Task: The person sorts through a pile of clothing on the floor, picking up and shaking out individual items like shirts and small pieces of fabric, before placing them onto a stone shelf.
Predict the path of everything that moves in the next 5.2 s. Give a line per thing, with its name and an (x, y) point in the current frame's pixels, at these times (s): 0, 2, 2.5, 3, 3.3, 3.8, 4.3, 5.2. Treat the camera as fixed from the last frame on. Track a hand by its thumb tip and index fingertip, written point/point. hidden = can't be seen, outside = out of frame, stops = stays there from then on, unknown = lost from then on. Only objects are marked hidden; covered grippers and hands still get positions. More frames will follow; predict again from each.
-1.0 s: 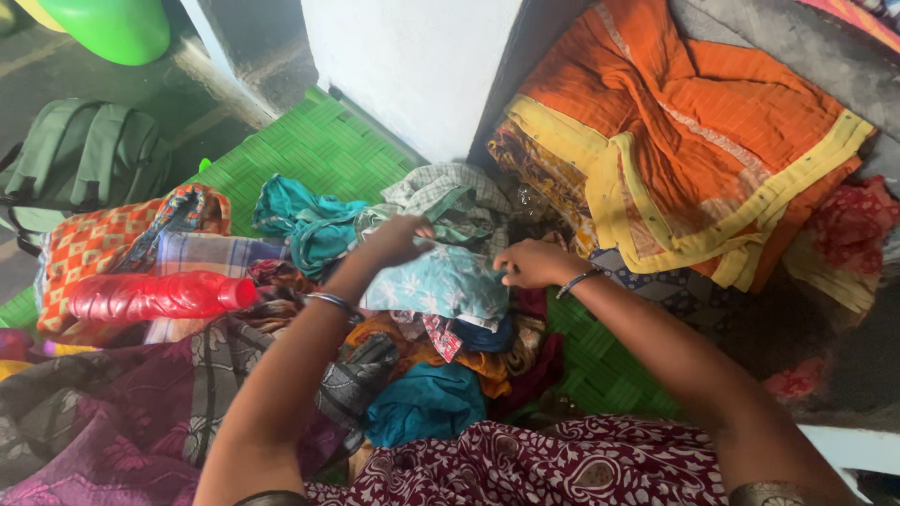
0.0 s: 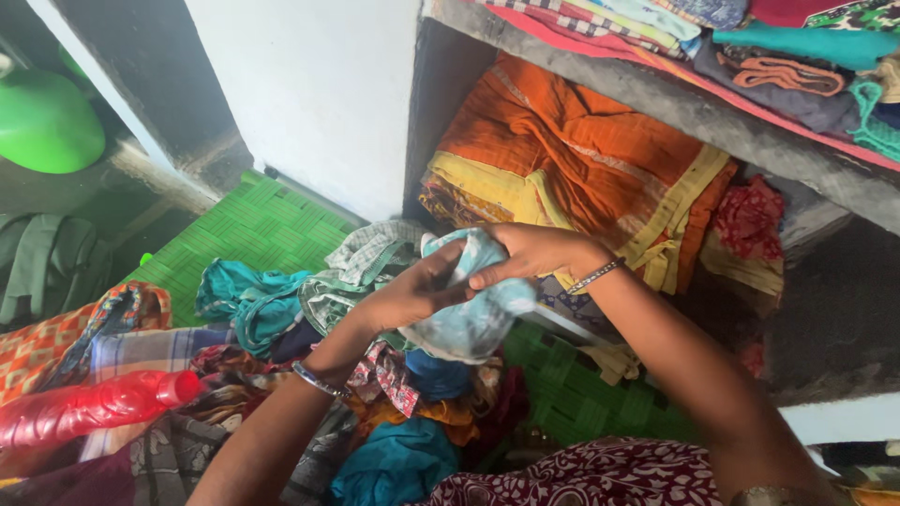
light blue floral cloth: (468, 302) hidden outside outside outside hidden hidden hidden
green and white checked shirt: (363, 270) (363, 270) (363, 270) (363, 270) (363, 270) (363, 270) (388, 280) (387, 280)
left hand: (471, 293)/(467, 242) (449, 155)/(466, 153) (456, 176)/(469, 168) (451, 180)/(471, 174) (447, 188)/(467, 181) (447, 259)/(447, 230) (414, 354)/(425, 318) (357, 294)/(366, 283)

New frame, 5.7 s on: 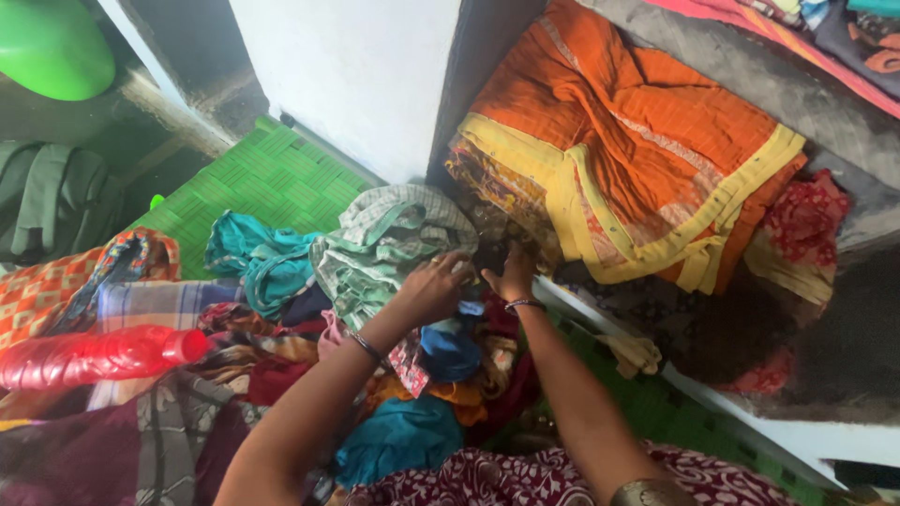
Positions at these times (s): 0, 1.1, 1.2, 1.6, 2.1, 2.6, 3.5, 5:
small clear plastic bag with dark contents: (492, 257) (481, 258) (485, 274) (485, 306) (471, 290) (466, 300) (472, 314) (475, 310)
left hand: (454, 290)/(470, 276) (476, 256)/(469, 235) (474, 260)/(469, 244) (455, 239)/(454, 232) (431, 206)/(430, 202) (447, 241)/(444, 236) (456, 237)/(445, 239) (463, 255)/(459, 248)
right hand: (482, 271)/(512, 237) (473, 260)/(489, 236) (474, 266)/(490, 241) (471, 281)/(488, 251) stops

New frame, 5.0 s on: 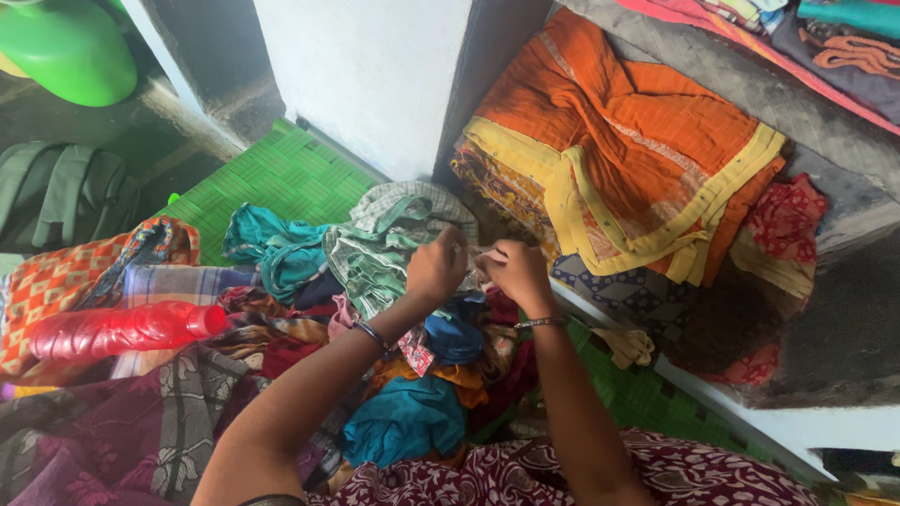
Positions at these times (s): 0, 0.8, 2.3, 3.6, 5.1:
small clear plastic bag with dark contents: (475, 261) (486, 275) (489, 295) hidden hidden
left hand: (466, 249)/(462, 243) (488, 258)/(486, 255) (500, 276)/(487, 276) (401, 164)/(389, 165) (559, 184)/(553, 152)
right hand: (481, 256)/(493, 251) (473, 268)/(493, 257) (478, 273)/(486, 253) outside unknown

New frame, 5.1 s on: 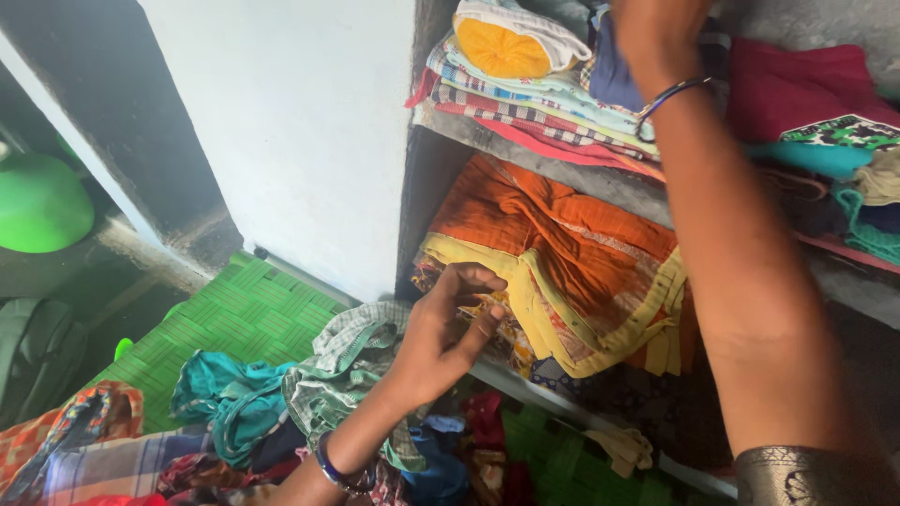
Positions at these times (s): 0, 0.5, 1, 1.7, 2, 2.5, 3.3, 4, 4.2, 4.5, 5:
turquoise underwear: (232, 398) (232, 398) (232, 398) (251, 367) (254, 366) (276, 378) (473, 454) (502, 365) (510, 372) (492, 385) (435, 349)
green and white checked shirt: (352, 372) (352, 372) (352, 372) (352, 372) (352, 372) (367, 378) outside stops
left hand: (499, 309)/(490, 278) (469, 302)/(459, 282) (364, 322)/(351, 314) (317, 399)/(313, 381) (310, 383)/(306, 378) (326, 295)/(318, 295) (383, 304)/(356, 296) (338, 246)/(340, 238) (327, 233)/(331, 224) (302, 223)/(316, 216) (306, 224)/(309, 221)

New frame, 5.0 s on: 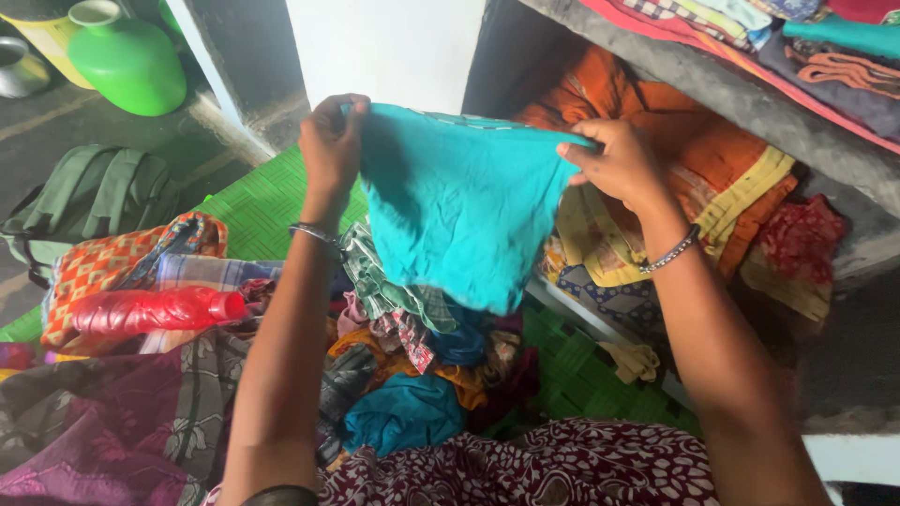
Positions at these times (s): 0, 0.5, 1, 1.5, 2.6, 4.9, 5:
turquoise underwear: (461, 204) (443, 231) (431, 273) (432, 267) (434, 265) outside outside
left hand: (364, 94)/(367, 94) (372, 276)/(388, 276) (396, 267)/(401, 262) (400, 238)/(370, 223) (399, 238)/(382, 240) outside outside
right hand: (568, 144)/(575, 129) (551, 273)/(542, 267) (525, 295)/(512, 291) (504, 268)/(504, 247) (487, 276)/(494, 271) unknown

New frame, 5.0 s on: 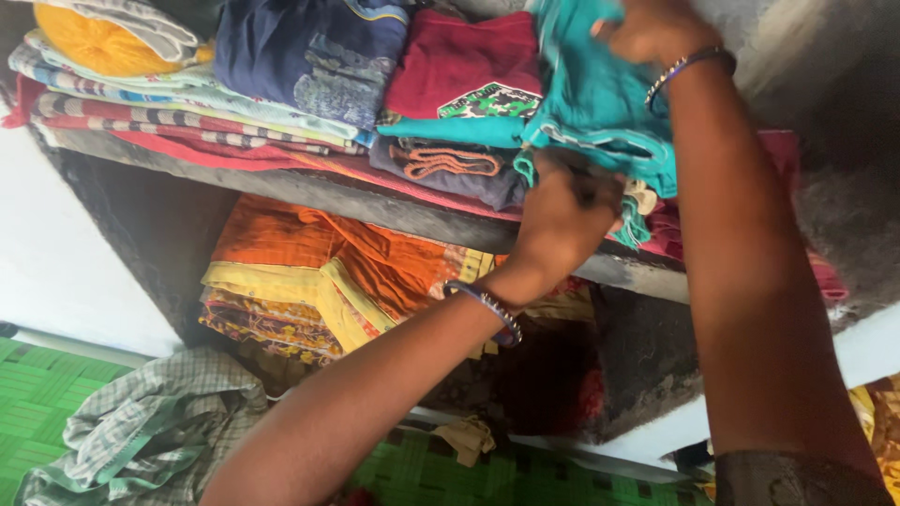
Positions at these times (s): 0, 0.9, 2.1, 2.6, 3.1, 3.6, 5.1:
turquoise underwear: (605, 91) (678, 82) hidden hidden hidden hidden hidden
small beige cloth: (465, 439) (465, 439) (478, 373) (484, 370) (349, 411) outside outside
left hand: (616, 186)/(585, 184) (343, 321)/(310, 284) (312, 464)/(294, 441) (313, 462)/(295, 440) (305, 461)/(287, 439) (306, 465)/(287, 441) (185, 473)/(158, 433)
right hand: (600, 26)/(617, 15) (568, 81)/(587, 28) (440, 365)/(470, 338) (479, 357)/(503, 354) (379, 375)/(381, 359) (333, 417)/(333, 396) (118, 386)/(125, 380)

